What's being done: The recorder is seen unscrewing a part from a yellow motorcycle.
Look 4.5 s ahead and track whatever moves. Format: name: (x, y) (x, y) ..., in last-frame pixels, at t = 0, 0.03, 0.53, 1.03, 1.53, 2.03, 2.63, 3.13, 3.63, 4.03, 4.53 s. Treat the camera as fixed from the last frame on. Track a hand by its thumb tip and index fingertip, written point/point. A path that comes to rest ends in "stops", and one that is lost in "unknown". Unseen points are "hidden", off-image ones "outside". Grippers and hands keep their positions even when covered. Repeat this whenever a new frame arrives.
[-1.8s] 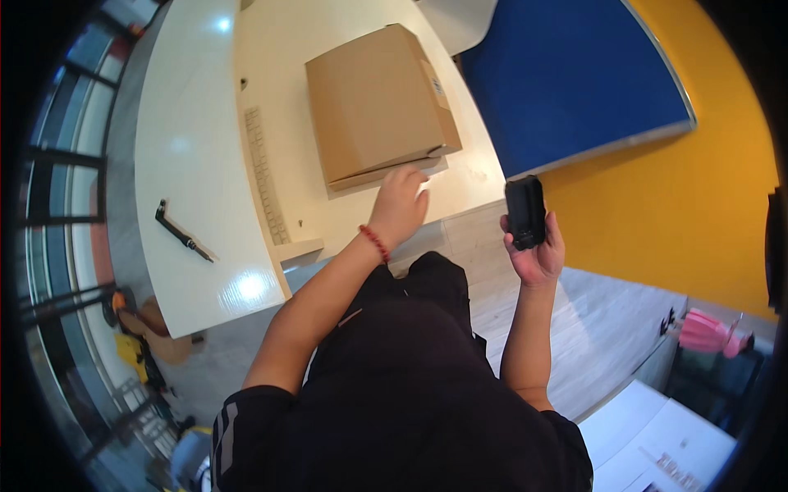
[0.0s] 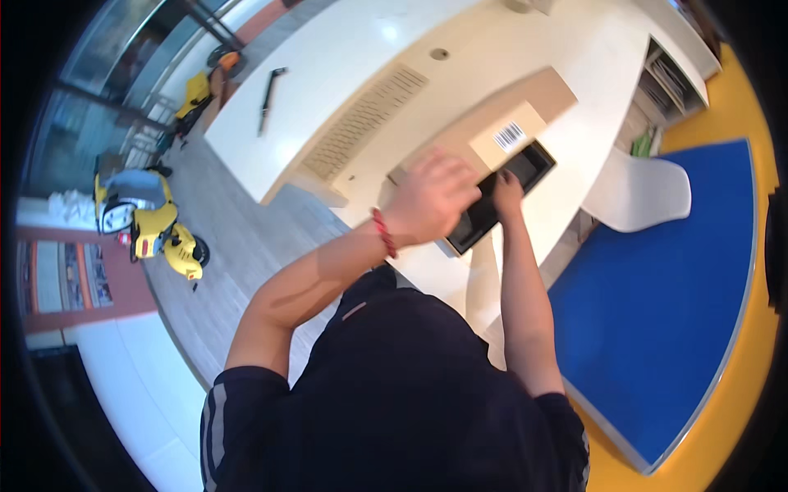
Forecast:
small black case: (502, 187) (490, 188) (460, 200) hidden hidden hidden hidden hidden hidden hidden hidden
brown cardboard box with lid: (490, 141) (473, 143) (444, 150) (444, 150) (444, 150) (444, 150) hidden hidden hidden hidden hidden
black L-shaped screwdriver: (267, 98) (267, 98) (267, 98) (273, 93) (206, 229) (211, 299) (160, 311) (147, 338) (129, 333) (119, 326) (117, 322)
left hand: (446, 195)/(466, 187) (449, 201)/(465, 193) (333, 140)/(331, 120) (270, 125)/(272, 125) (200, 255)/(208, 267) (206, 312)/(211, 315) (158, 326)/(161, 325) (146, 348)/(149, 349) (128, 338)/(130, 339) (117, 329)/(118, 330) (115, 318)/(115, 319)
right hand: (497, 173)/(501, 169) (502, 179)/(506, 174) (532, 256)/(531, 249) (443, 284)/(441, 283) (292, 262)/(294, 264) (205, 284)/(210, 289) (157, 300)/(162, 307) (143, 334)/(148, 337) (128, 331)/(131, 335) (119, 326)/(122, 329) (117, 326)/(120, 328)

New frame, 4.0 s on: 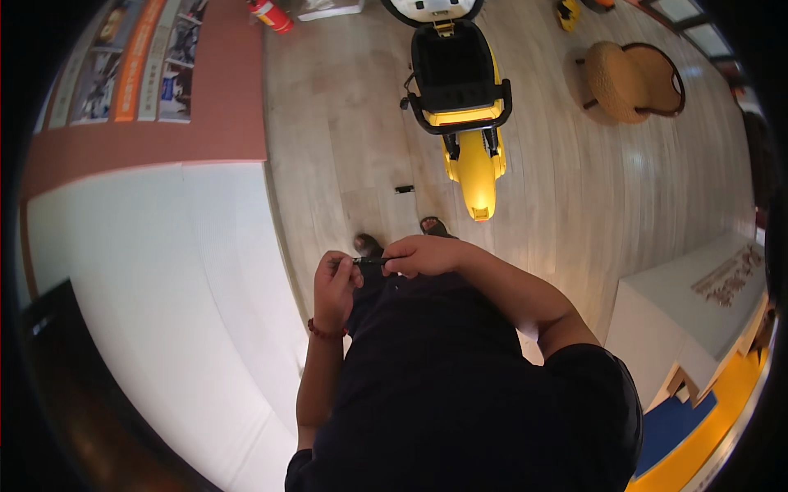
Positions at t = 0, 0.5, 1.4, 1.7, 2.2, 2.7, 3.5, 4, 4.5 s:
black L-shaped screwdriver: (377, 261) (323, 214) (353, 165) (362, 135) (469, 129) (482, 111) (486, 113) (485, 124) (463, 154)
left hand: (344, 257)/(348, 258) (313, 194)/(312, 196) (344, 122)/(345, 128) (363, 101)/(361, 106) (415, 100)/(425, 104) (422, 106)/(434, 105) (423, 104)/(434, 103) (470, 89)/(477, 90) (473, 86)/(480, 87)
right hand: (387, 269)/(389, 277) (318, 225)/(318, 232) (349, 181)/(340, 179) (359, 149)/(357, 143) (464, 137)/(471, 138) (482, 116)/(490, 119) (488, 120)/(494, 122) (483, 134)/(488, 136) (457, 170)/(463, 166)

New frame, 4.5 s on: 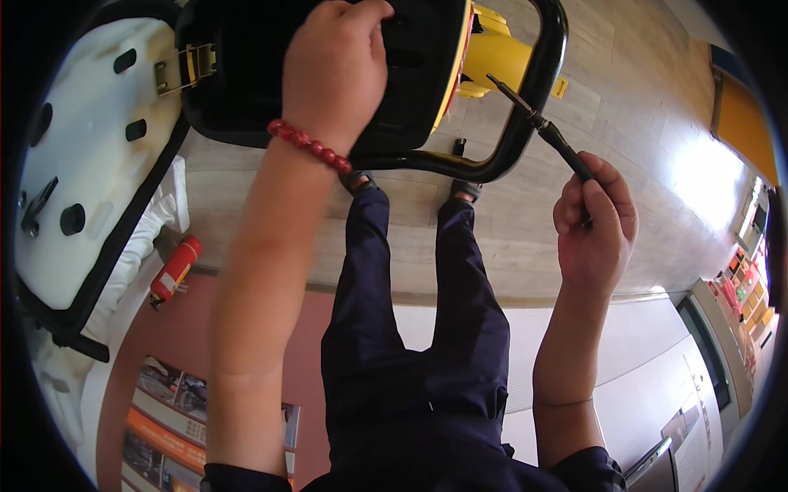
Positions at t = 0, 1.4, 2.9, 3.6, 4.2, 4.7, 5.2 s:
black L-shaped screwdriver: (557, 140) (538, 201) (574, 232) (562, 203) (551, 195) (551, 197) (529, 212)
black scooter storage bucket: (281, 68) (307, 64) (294, 50) (286, 53) (265, 62) (252, 59) (268, 49)
left hand: (379, 27)/(389, 11) (438, 103)/(393, 16) (394, 134)/(367, 56) (396, 140)/(367, 65) (383, 151)/(353, 74) (392, 151)/(352, 76) (385, 150)/(354, 55)
right hand: (590, 184)/(579, 154) (566, 230)/(559, 207) (577, 257)/(570, 229) (569, 228)/(558, 204) (560, 220)/(549, 198) (560, 218)/(549, 198) (532, 234)/(526, 211)

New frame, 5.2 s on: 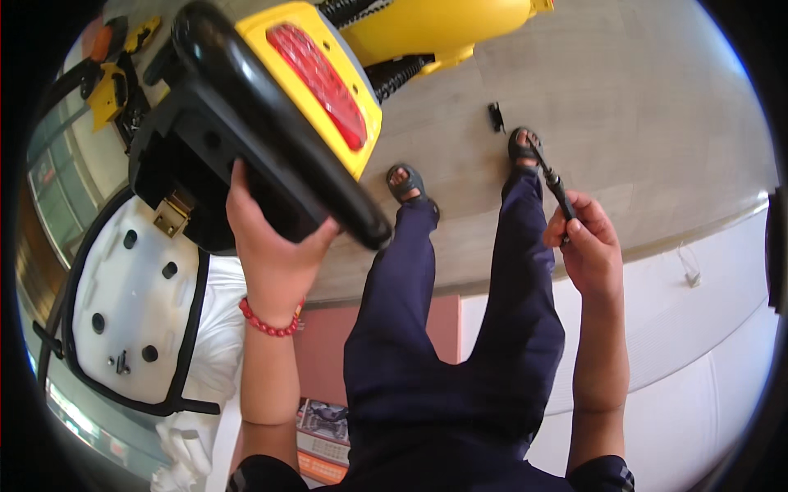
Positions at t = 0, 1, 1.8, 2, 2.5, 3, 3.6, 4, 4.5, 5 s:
black L-shaped screwdriver: (558, 192) (383, 230) (373, 231) (371, 230) (373, 229) (365, 224) (366, 227) (359, 221) (370, 236) (374, 238)
black scooter storage bucket: (207, 176) (216, 165) (222, 160) (222, 161) (223, 162) (223, 168) (224, 169) (224, 173) stops
left hand: (336, 211)/(244, 156) (290, 198)/(228, 139) stops
right hand: (568, 222)/(555, 190) (404, 257)/(399, 237) (392, 255)/(386, 235) (386, 258)/(386, 240) (394, 251)/(381, 233) (383, 242)/(371, 231) (381, 244)/(373, 227) (376, 252)/(385, 230) (429, 221)/(419, 207) (392, 235)/(369, 251)

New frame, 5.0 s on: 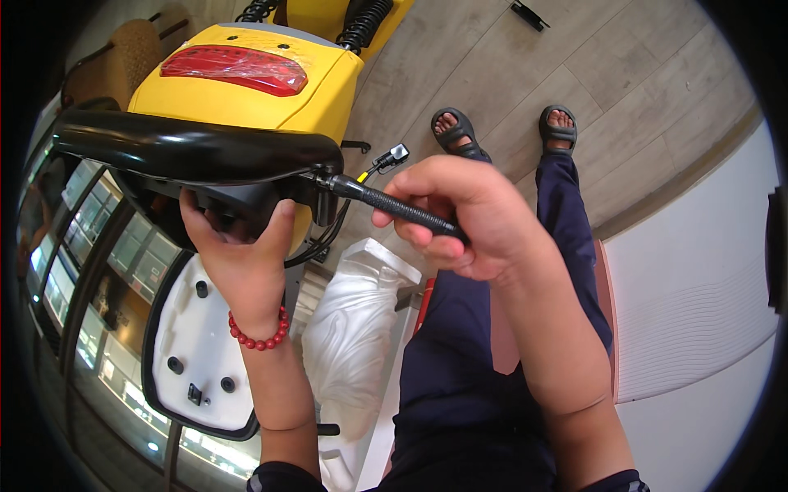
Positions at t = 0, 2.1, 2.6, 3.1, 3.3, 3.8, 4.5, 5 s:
right hand: (406, 185)/(381, 221) (433, 205)/(412, 206) (428, 219)/(428, 160) (428, 215)/(428, 193) (430, 216)/(431, 196) (430, 218)/(432, 196) (412, 228)/(424, 202) (421, 220)/(427, 201)

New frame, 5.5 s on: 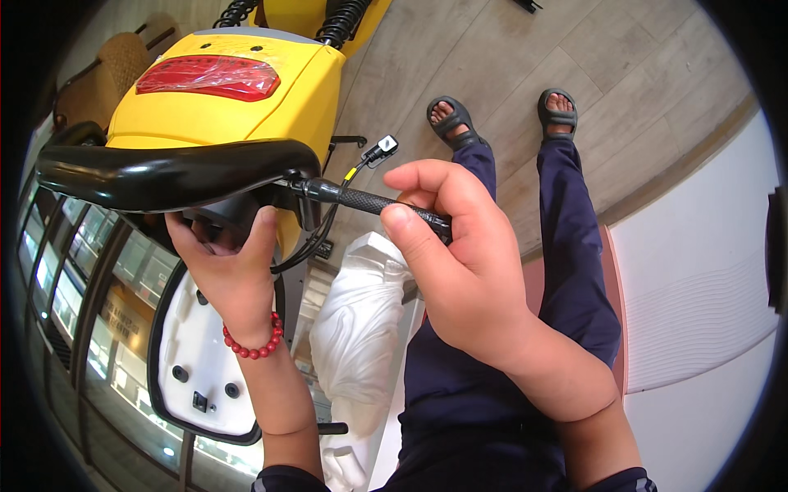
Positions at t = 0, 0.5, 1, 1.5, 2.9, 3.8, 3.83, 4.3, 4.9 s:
black L-shaped screwdriver: (363, 200) (366, 202) (331, 197) (329, 194) (340, 190) (365, 197) (365, 198) (371, 200) (359, 205)
right hand: (388, 223)/(390, 199) (385, 216)/(374, 191) (399, 229)/(398, 212) (379, 216)/(372, 187) (397, 229)/(385, 189) (406, 187)/(383, 192) (401, 198)/(378, 200) (392, 213)/(379, 174) (383, 233)/(400, 198)

